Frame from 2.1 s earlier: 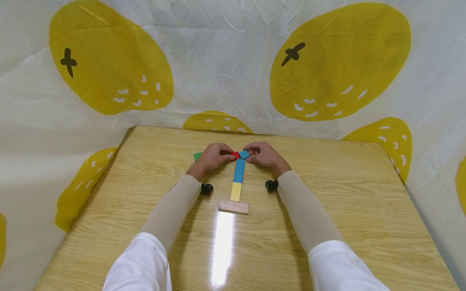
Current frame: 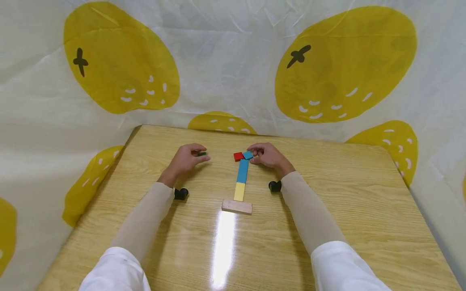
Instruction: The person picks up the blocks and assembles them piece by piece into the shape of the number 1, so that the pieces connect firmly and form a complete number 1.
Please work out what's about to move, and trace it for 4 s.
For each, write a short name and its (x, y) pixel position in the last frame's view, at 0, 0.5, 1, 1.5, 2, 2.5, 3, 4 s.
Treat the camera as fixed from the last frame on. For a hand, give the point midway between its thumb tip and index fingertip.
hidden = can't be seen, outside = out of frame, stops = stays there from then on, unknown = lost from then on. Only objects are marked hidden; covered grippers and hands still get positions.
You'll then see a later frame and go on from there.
small green cube block: (202, 154) (202, 154) (202, 154) (202, 156) (205, 157) (209, 156) (214, 157) (224, 158)
left hand: (212, 154) (204, 154) (203, 156) (207, 157) (211, 158) (215, 157) (219, 158) (230, 159)

